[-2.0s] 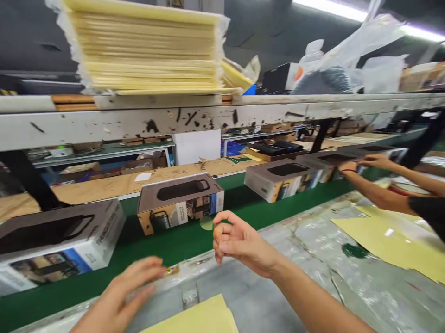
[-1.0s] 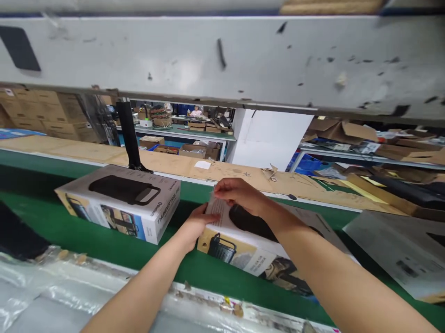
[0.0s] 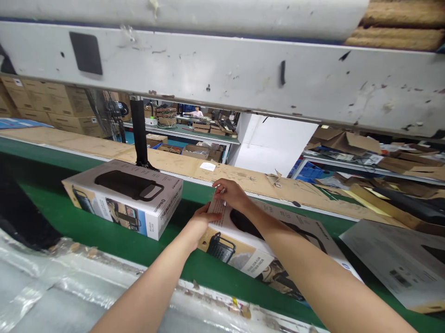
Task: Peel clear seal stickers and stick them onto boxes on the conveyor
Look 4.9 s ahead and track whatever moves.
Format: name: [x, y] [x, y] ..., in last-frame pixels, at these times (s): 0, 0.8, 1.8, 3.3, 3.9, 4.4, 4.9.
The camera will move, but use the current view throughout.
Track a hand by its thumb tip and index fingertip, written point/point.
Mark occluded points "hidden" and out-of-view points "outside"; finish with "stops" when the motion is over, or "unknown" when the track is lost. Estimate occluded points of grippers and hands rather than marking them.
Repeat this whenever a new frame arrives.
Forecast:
printed speaker box: [271, 252] [271, 252] [244, 245] [284, 241] stops
clear round seal sticker: hidden hidden hidden [283, 252] [302, 259] [298, 257] [329, 236]
left hand: [224, 217]/[224, 203] [216, 214]/[217, 204] [207, 212]/[209, 203] [286, 241]/[272, 244] [315, 255]/[284, 249] [301, 251]/[273, 241] [299, 238]/[283, 216]
right hand: [216, 197]/[213, 189] [207, 198]/[205, 188] [213, 200]/[199, 201] [294, 257]/[282, 228] [311, 261]/[300, 247] [313, 273]/[304, 262] [335, 239]/[331, 238]

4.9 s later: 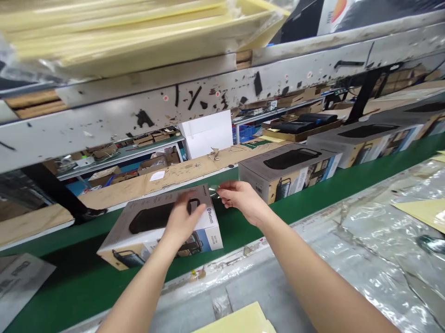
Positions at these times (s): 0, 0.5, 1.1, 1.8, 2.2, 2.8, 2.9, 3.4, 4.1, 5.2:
printed speaker box: [161, 227] [156, 229] [150, 232] [147, 242] [131, 249] [99, 252] stops
clear round seal sticker: [213, 191] [206, 197] hidden hidden hidden hidden hidden hidden hidden hidden
left hand: [203, 204]/[196, 193] [211, 209]/[201, 194] [207, 212]/[198, 194] [205, 218]/[199, 199] [207, 243]/[202, 215] [212, 306]/[220, 278] outside/[229, 315] outside/[229, 331] outside outside
right hand: [215, 192]/[217, 192] [197, 198]/[212, 196] [211, 197]/[200, 194] [211, 228]/[196, 205] [250, 259]/[231, 250] outside outside outside outside outside

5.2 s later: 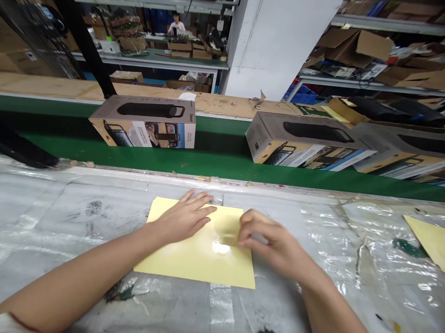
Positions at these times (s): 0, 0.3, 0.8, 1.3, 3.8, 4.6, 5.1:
printed speaker box: [307, 142] [307, 142] [307, 142] [307, 142] [288, 135] [283, 134] [281, 131]
clear round seal sticker: hidden hidden hidden hidden [250, 114] [234, 108] [228, 111]
left hand: [208, 219]/[216, 211] [208, 219]/[215, 210] [208, 219]/[216, 210] [208, 219]/[216, 210] [258, 129]/[241, 119] [250, 128]/[237, 116] [247, 126]/[238, 113]
right hand: [240, 237]/[240, 246] [231, 245]/[216, 233] [228, 243]/[225, 251] [231, 270]/[205, 254] [256, 112]/[258, 88] [238, 109]/[237, 87] [229, 116]/[225, 95]

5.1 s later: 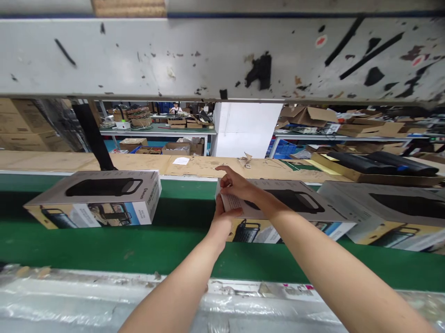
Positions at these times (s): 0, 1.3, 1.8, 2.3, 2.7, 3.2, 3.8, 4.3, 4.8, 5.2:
printed speaker box: [282, 210] [268, 214] [258, 215] [195, 217] [190, 215] [184, 214] [178, 213] [175, 212] [169, 213] [164, 213]
left hand: [241, 209]/[229, 188] [224, 207]/[212, 191] [208, 201]/[206, 187] [237, 224]/[230, 197] [247, 248]/[248, 218] [243, 248]/[241, 225] [238, 249]/[235, 225] [234, 250]/[230, 227] [229, 251]/[225, 228] [225, 250]/[223, 227]
right hand: [220, 193]/[214, 171] [276, 194]/[285, 166] [296, 198]/[317, 178] [265, 201]/[267, 201] [248, 200]/[255, 195] [232, 199]/[241, 193] [238, 197]/[242, 197] [240, 195]/[244, 185] [221, 197]/[228, 192] [235, 225]/[218, 198]

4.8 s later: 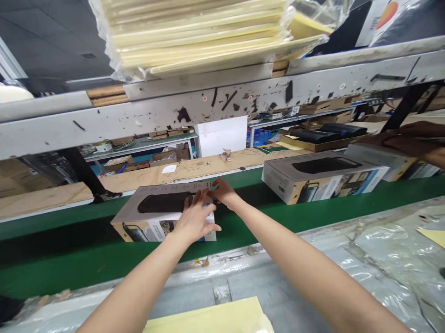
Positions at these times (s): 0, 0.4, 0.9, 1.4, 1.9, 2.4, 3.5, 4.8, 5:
printed speaker box: [165, 213] [163, 214] [160, 213] [125, 216] stops
left hand: [220, 230]/[214, 213] [217, 230]/[212, 213] [207, 233]/[209, 211] [208, 232]/[219, 215] [215, 332]/[226, 314] outside/[224, 313] outside/[226, 323] outside/[228, 325] [214, 332]/[227, 324]
right hand: [206, 191]/[212, 186] [222, 210]/[205, 192] [235, 238]/[218, 233] [245, 319]/[235, 318] outside outside [263, 308]/[245, 284] outside/[235, 318] outside/[235, 319]

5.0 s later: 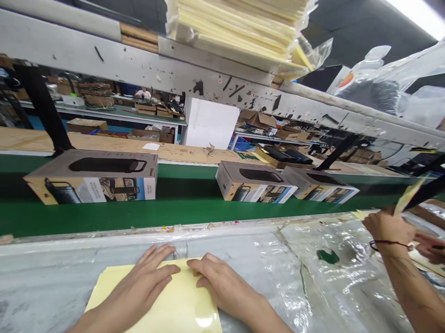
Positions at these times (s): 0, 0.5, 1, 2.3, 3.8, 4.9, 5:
printed speaker box: [254, 183] [254, 183] [254, 183] [254, 180] [229, 185] [223, 188] [221, 188]
left hand: [167, 276]/[179, 272] [165, 277]/[179, 273] [165, 277]/[179, 273] [231, 167]/[225, 168] [198, 185]/[192, 174] [189, 184]/[185, 172] [188, 183]/[185, 173]
right hand: [206, 280]/[187, 268] [207, 278]/[188, 273] [205, 277]/[187, 272] [240, 238]/[245, 218] [189, 173]/[181, 157] [226, 172]/[227, 151] [248, 177]/[260, 161]

